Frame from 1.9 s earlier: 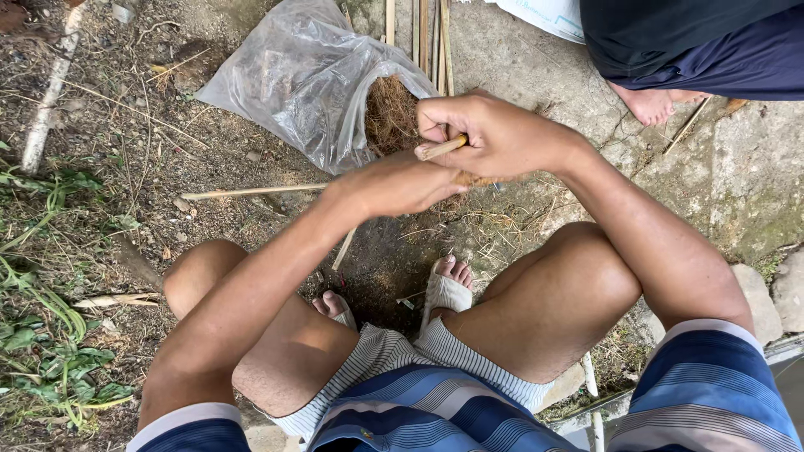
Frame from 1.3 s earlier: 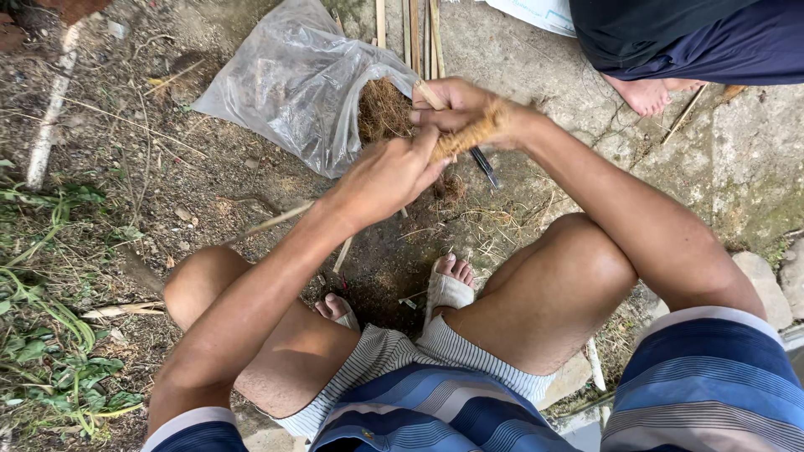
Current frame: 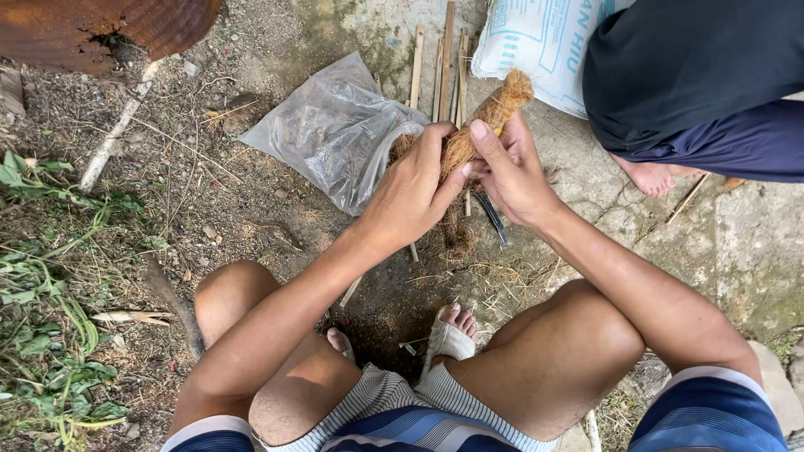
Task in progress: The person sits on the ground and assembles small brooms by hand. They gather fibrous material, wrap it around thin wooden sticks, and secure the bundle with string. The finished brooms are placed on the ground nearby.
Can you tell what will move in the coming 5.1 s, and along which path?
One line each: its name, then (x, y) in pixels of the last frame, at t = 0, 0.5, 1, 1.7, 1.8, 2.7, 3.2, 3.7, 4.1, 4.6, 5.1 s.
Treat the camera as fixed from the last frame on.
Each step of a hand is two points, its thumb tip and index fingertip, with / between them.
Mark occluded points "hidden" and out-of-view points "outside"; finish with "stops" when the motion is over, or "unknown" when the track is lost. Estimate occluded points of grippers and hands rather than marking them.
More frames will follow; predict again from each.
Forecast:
long stick wrapped with brown fiber: (442, 163) (422, 146) (412, 160) (369, 192) (369, 198) (395, 229) (422, 207) (429, 150) (427, 157) (435, 136) (455, 165)
short wooden string spool stick: hidden hidden (494, 91) (435, 176) (438, 173) (461, 184) (469, 157) (478, 98) (478, 110) (478, 106) (504, 121)
left hand: (462, 164)/(448, 133) (440, 138)/(431, 121) (435, 129)/(439, 150) (430, 176)/(430, 187) (432, 188)/(425, 201) (452, 233)/(428, 240) (454, 209)/(443, 202) (439, 133)/(443, 151) (440, 138)/(442, 155) (443, 140)/(443, 131) (454, 156)/(450, 116)
right hand: (480, 128)/(482, 124) (477, 118)/(478, 109) (473, 99)/(471, 115) (443, 166)/(456, 159) (442, 166)/(451, 159) (444, 189)/(427, 183) (441, 188)/(426, 179) (465, 105)/(454, 83) (452, 113)/(458, 133) (459, 101)/(453, 98) (475, 114)/(476, 99)

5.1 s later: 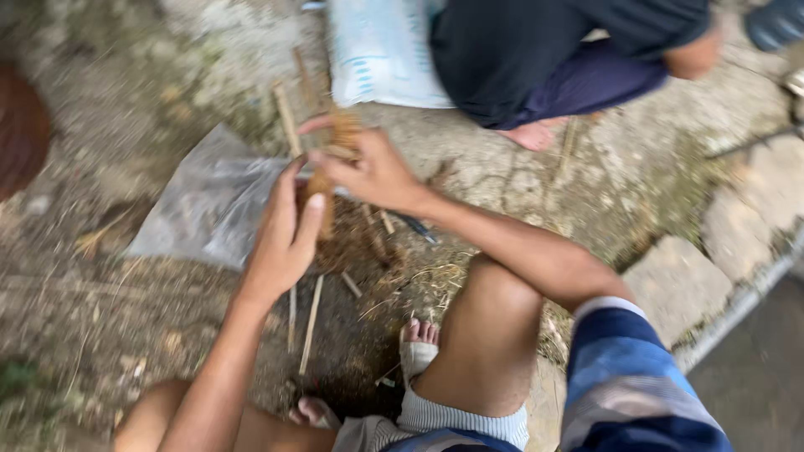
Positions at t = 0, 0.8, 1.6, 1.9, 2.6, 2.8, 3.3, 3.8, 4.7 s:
long stick wrapped with brown fiber: (319, 207) (351, 216) (350, 199) (333, 210) (310, 217) (309, 220) (352, 239) (354, 263) (329, 231)
short wooden string spool stick: (343, 153) hidden (388, 217) (382, 222) (331, 154) (324, 151) hidden hidden (329, 163)
left hand: (314, 200)/(298, 164) (356, 247)/(379, 263) (350, 224)/(363, 230) (313, 218)/(354, 215) (322, 195)/(318, 188) (314, 194)/(315, 186) (298, 226)/(346, 220) (341, 236)/(381, 232) (323, 196)/(323, 179)
right hand: (313, 156)/(308, 144) (374, 280)/(367, 279) (378, 261)/(359, 266) (351, 269)/(336, 272) (301, 168)/(291, 157) (298, 163)/(291, 152) (352, 172)/(355, 170) (352, 197)/(335, 190) (315, 181)/(303, 178)

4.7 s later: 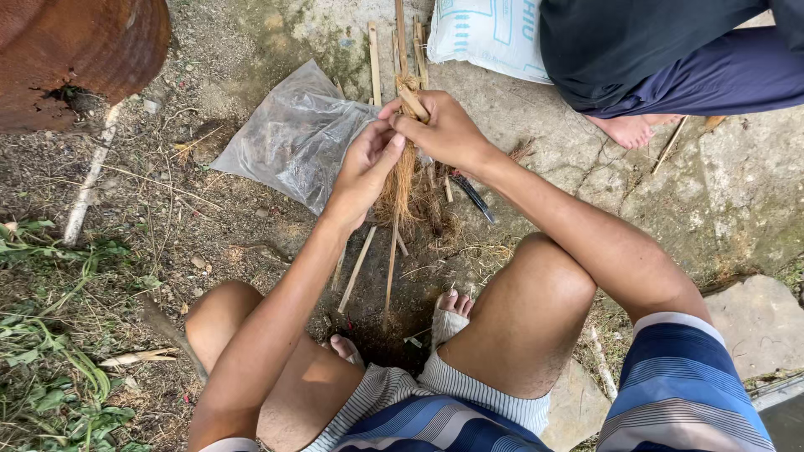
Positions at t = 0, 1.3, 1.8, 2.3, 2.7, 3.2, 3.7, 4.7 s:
long stick wrapped with brown fiber: (400, 176) (441, 173) (504, 143) (543, 57) (448, 73) (397, 106) (512, 58) (401, 235)
short wooden string spool stick: (416, 105) (485, 109) (567, 86) (704, 78) (592, 43) (510, 54) hidden hidden
left hand: (403, 138)/(405, 122) (449, 169)/(457, 179) (433, 151)/(464, 123) (554, 166)/(561, 144) (512, 65)/(493, 47) (464, 123)/(452, 110) (495, 45)/(485, 0) (395, 280)/(414, 244)
right hand: (398, 121)/(386, 117) (456, 120)/(448, 116) (546, 96)/(537, 84) (687, 43)/(663, 25) (569, 16)/(548, 1) (484, 39)/(471, 38) (555, 88)/(557, 69) (434, 307)/(415, 313)

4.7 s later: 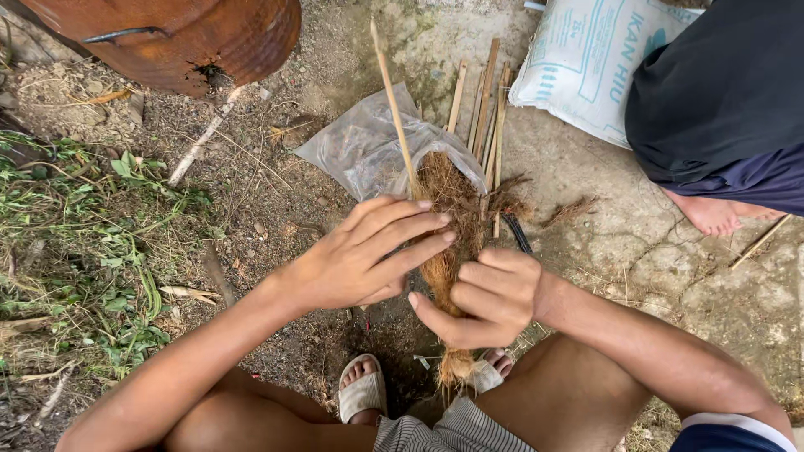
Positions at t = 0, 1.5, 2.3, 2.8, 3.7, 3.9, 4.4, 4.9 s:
long stick wrapped with brown fiber: (427, 226) (437, 222) (431, 220) (428, 222) (416, 225) (414, 220) (409, 217) (402, 190)
short wooden string spool stick: hidden (496, 158) (492, 157) (491, 154) (486, 151) (486, 151) (483, 149) (475, 136)
left hand: (412, 269)/(436, 237) (429, 211)/(432, 205) (435, 205)/(434, 189) (434, 203)/(435, 194) (421, 197)/(434, 186) (421, 186)/(433, 193) (441, 188)/(441, 191) (425, 154)/(427, 175)
right hand: (438, 299)/(419, 298) (466, 163)/(454, 155) (459, 157)/(448, 151) (457, 159)/(445, 150) (451, 156)/(438, 145) (451, 155)/(438, 145) (450, 152)/(438, 140) (467, 136)/(448, 144)

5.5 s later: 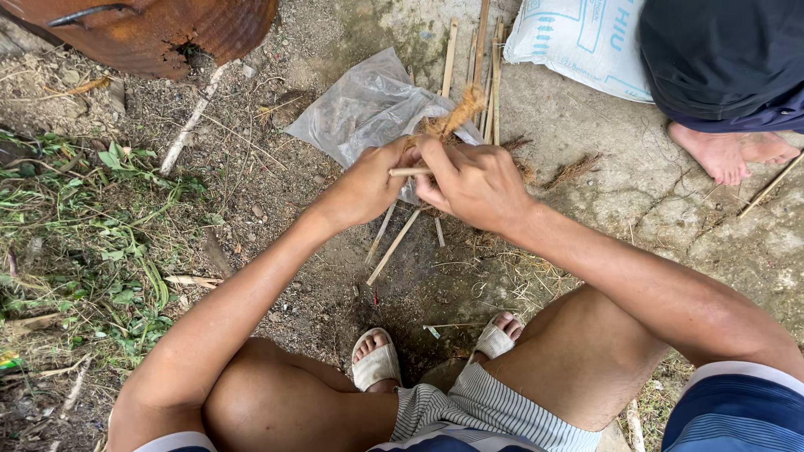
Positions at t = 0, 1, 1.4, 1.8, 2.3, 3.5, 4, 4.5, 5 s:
long stick wrapped with brown fiber: (396, 169) (351, 256) (378, 253) (386, 229) (380, 181) (369, 204) (385, 233) (386, 201) (380, 185)
short wooden string spool stick: (415, 171) (434, 224) (437, 191) (426, 183) (443, 141) (399, 197) (444, 188) (420, 190) (398, 192)
left hand: (411, 163)/(424, 151) (438, 248)/(420, 252) (446, 258)/(421, 261) (441, 234)/(445, 225) (411, 156)/(417, 147) (416, 192)/(423, 196) (462, 242)/(429, 244) (435, 192)/(442, 186) (408, 178)/(398, 183)
right hand: (420, 167)/(433, 154) (425, 211)/(407, 213) (442, 203)/(424, 207) (418, 220)/(413, 218) (427, 150)/(422, 152) (401, 184)/(426, 182) (424, 181)/(436, 174) (431, 163)/(421, 169) (413, 158)/(409, 156)

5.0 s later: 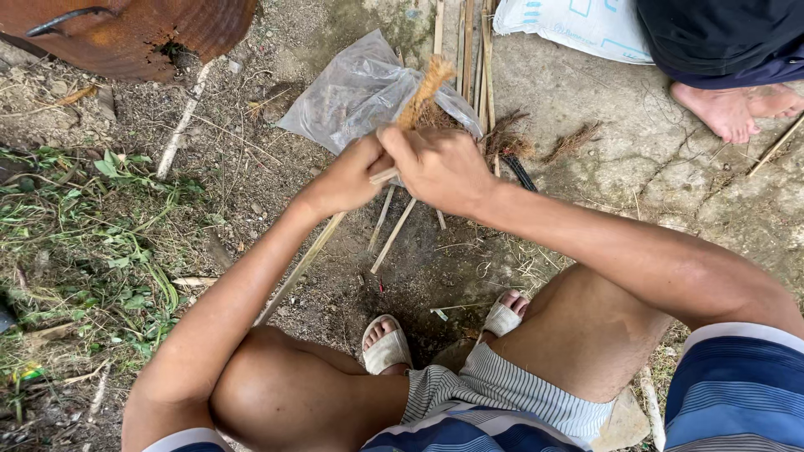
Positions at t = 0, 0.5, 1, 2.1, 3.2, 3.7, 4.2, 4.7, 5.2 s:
long stick wrapped with brown fiber: (371, 169) (371, 219) (392, 210) (369, 180) (379, 158) (375, 148) (379, 186) (412, 217) (369, 144)
short wooden string spool stick: (388, 175) (410, 172) (431, 131) (378, 183) hidden (447, 104) (390, 160) (422, 150) (425, 107)
left hand: (398, 160)/(389, 165) (432, 216)/(429, 210) (441, 208)/(436, 209) (401, 172)/(414, 174) (405, 146)/(407, 132) (393, 119)/(402, 135) (415, 178)/(418, 184) (444, 210)/(426, 237) (382, 124)/(389, 152)
right hand: (400, 138)/(396, 136) (408, 147)/(402, 146) (422, 159)/(409, 154) (400, 157)/(386, 138) (424, 143)/(414, 128) (430, 120)/(433, 111) (412, 149)/(400, 148) (433, 163)/(412, 156) (411, 127)/(400, 131)

